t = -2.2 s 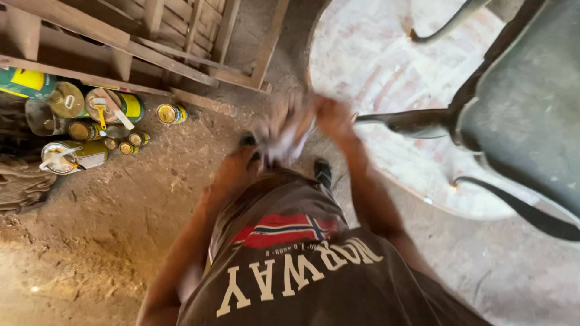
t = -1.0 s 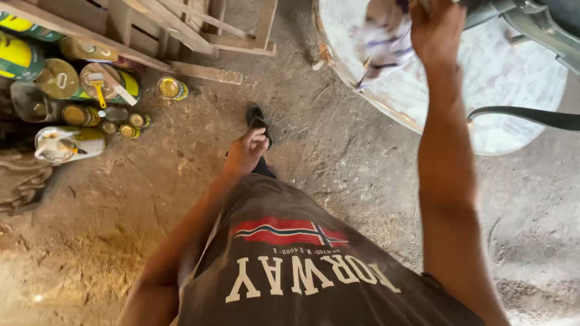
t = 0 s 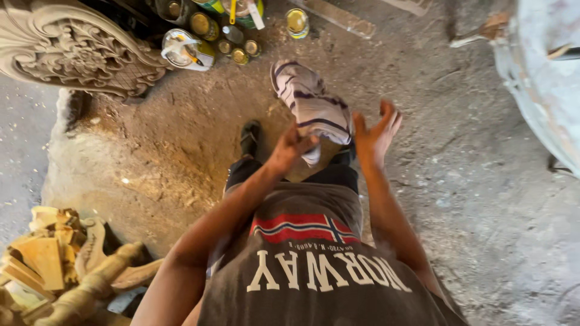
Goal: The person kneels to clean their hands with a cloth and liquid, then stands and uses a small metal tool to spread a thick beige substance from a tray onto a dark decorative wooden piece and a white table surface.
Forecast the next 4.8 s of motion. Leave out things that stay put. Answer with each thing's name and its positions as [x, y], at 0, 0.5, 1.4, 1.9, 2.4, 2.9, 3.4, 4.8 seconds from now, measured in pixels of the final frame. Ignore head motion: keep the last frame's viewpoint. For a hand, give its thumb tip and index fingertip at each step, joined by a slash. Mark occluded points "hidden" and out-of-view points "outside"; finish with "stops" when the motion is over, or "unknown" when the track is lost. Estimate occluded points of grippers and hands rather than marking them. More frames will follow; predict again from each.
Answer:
striped cloth rag: [313, 104] [267, 102] [303, 82] [280, 94] [285, 96] [281, 98] [303, 99] [290, 95]
small clear glass bottle: [233, 35] [233, 35] [233, 35] [233, 35] [237, 42] [238, 63] [279, 86] [285, 76]
small white bottle cap: [227, 29] [227, 29] [227, 29] [227, 29] [228, 41] [230, 55] hidden hidden
left hand: [315, 137]/[316, 124] [263, 122]/[266, 112] [284, 83]/[285, 81] [268, 75]/[268, 75] [235, 38]/[232, 29] [233, 57]/[234, 51] [276, 80]/[278, 72] [289, 90]/[289, 71]
right hand: [352, 116]/[375, 102] [285, 115]/[285, 113] [318, 79]/[321, 83] [284, 86]/[289, 84] [291, 89]/[287, 80] [277, 86]/[281, 74] [275, 90]/[289, 77] [284, 90]/[293, 70]

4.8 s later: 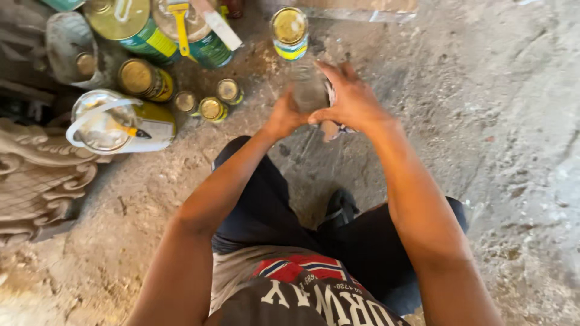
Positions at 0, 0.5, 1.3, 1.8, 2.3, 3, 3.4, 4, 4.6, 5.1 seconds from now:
striped cloth rag: [333, 122] [340, 117] [334, 104] [329, 106] [341, 101] [358, 102] [362, 70] [413, 81] [340, 85] [329, 114]
small clear glass bottle: [309, 91] [309, 102] [313, 78] [327, 68] [334, 60] [303, 95] [296, 98] stops
left hand: [323, 116]/[312, 84] [307, 120]/[303, 82] [300, 100]/[298, 62] [294, 64]/[298, 38] [302, 62]/[311, 28] [304, 107]/[294, 80] [345, 72]/[353, 58] [340, 82]/[388, 94] [319, 77]/[355, 86] [334, 86]/[343, 91]
right hand: [318, 116]/[326, 71] [339, 60]/[340, 71] [356, 38]/[353, 62] [352, 45]/[344, 61] [368, 33]/[361, 53] [385, 50]/[382, 71] [357, 83]/[359, 71] [424, 65]/[417, 51] [366, 81]/[357, 78] [339, 98]/[337, 88]

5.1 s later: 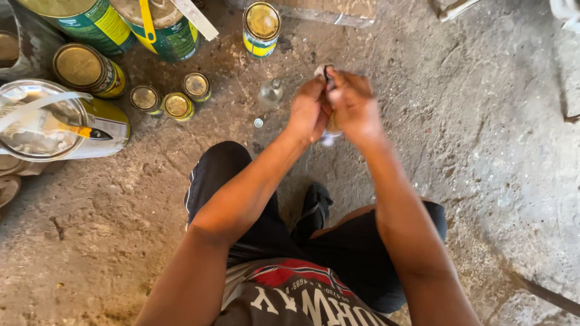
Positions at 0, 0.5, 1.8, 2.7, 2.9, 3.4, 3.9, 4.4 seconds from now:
striped cloth rag: [328, 104] [348, 99] [302, 109] [297, 129] [339, 106] [325, 143] [375, 106] [375, 94]
left hand: [320, 79]/[330, 84] [286, 63]/[320, 48] [259, 62]/[292, 54] [260, 62]/[293, 54] [306, 65]/[318, 36] [320, 100]/[362, 53] [302, 92]/[361, 70] [308, 85]/[356, 67]
right hand: [338, 89]/[334, 79] [347, 87]/[352, 70] [304, 119]/[304, 119] [306, 117]/[309, 116] [347, 86]/[344, 74] [334, 101]/[326, 92] [391, 69]/[385, 69] [397, 44]/[392, 42]

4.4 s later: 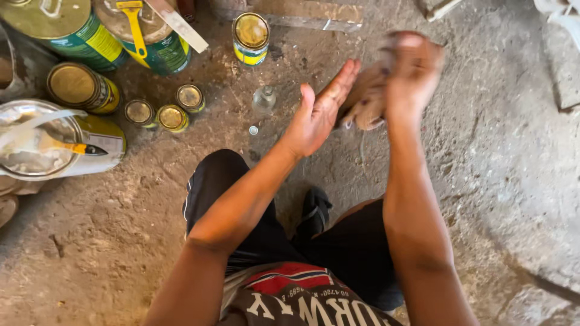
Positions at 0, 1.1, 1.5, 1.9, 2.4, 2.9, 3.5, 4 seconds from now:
striped cloth rag: [370, 95] [332, 128] [332, 127] [324, 107] [335, 121] [326, 118] [326, 110] [341, 112]
left hand: [303, 89]/[350, 69] [288, 69]/[339, 67] [266, 57]/[334, 53] [290, 73]/[344, 79] [281, 69]/[312, 30] [284, 97]/[291, 35] [243, 61]/[282, 23] [244, 58]/[278, 21]
right hand: [389, 45]/[385, 44] [323, 72]/[329, 72] [338, 82]/[333, 74] [330, 71]/[332, 58] [341, 60]/[339, 67] [344, 74]/[336, 76] [335, 76]/[334, 77] [357, 70]/[354, 71]

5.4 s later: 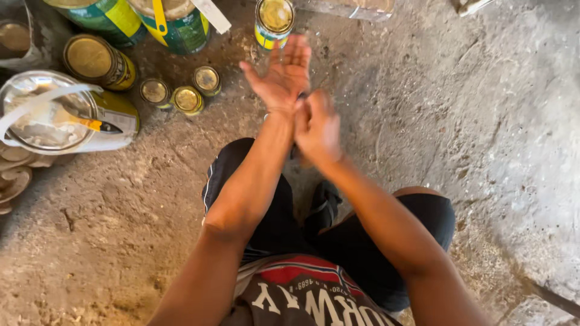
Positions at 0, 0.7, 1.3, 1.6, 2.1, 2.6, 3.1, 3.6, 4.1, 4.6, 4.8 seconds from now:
striped cloth rag: [302, 101] [358, 96] [350, 93] [346, 94] [333, 93] [331, 95] [329, 94] [324, 100] [316, 117] [304, 121] [299, 119]
small clear glass bottle: [287, 79] [287, 79] [313, 69] [357, 56] [337, 33] [295, 82] [280, 90] [280, 90] [280, 90] [282, 93] [282, 94]
small white bottle cap: [266, 117] [266, 117] [266, 117] [266, 117] [266, 117] hidden hidden hidden hidden [284, 84] [283, 84]
left hand: [238, 59]/[284, 33] [267, 84]/[248, 57] [304, 85]/[290, 55] [326, 83]/[331, 43] [335, 44]/[342, 21] [295, 95]/[282, 67] [278, 117]/[257, 95] [263, 99]/[259, 98] [278, 80]/[279, 72] [280, 85]/[280, 79] [281, 83]/[282, 79]
right hand: [311, 98]/[313, 97] [369, 45]/[371, 42] [366, 43]/[369, 44] [359, 36]/[353, 43] [367, 42]/[355, 40] [345, 39]/[347, 48] [334, 41]/[341, 52] [321, 58]/[325, 60] [301, 78]/[302, 77] [290, 88]/[289, 79] [286, 92]/[288, 84]

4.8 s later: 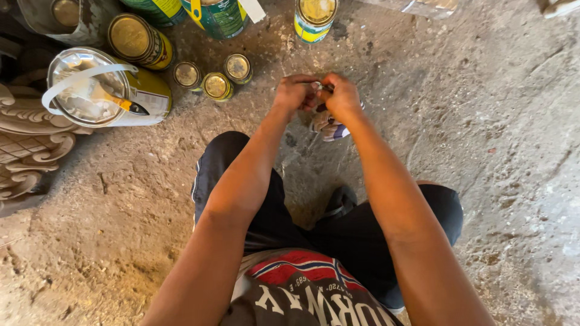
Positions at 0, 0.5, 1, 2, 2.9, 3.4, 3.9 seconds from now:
striped cloth rag: [328, 125] [335, 114] [336, 116] [348, 99] [324, 84] [379, 111] [276, 95]
small clear glass bottle: [314, 95] [320, 89] [322, 96] [241, 50] [185, 36] stops
small white bottle cap: [316, 86] [321, 80] [320, 86] [212, 31] [170, 21] stops
left hand: [315, 84]/[317, 80] [316, 79]/[320, 72] [315, 90]/[317, 77] [216, 43]/[202, 35] [265, 56]/[265, 41] [302, 66]/[354, 69] [288, 71]/[349, 73]
right hand: [319, 94]/[322, 86] [335, 82]/[335, 77] [338, 79]/[337, 81] [378, 55]/[376, 43] [357, 73]/[350, 49] [379, 78]/[378, 73] [358, 61]/[344, 63]

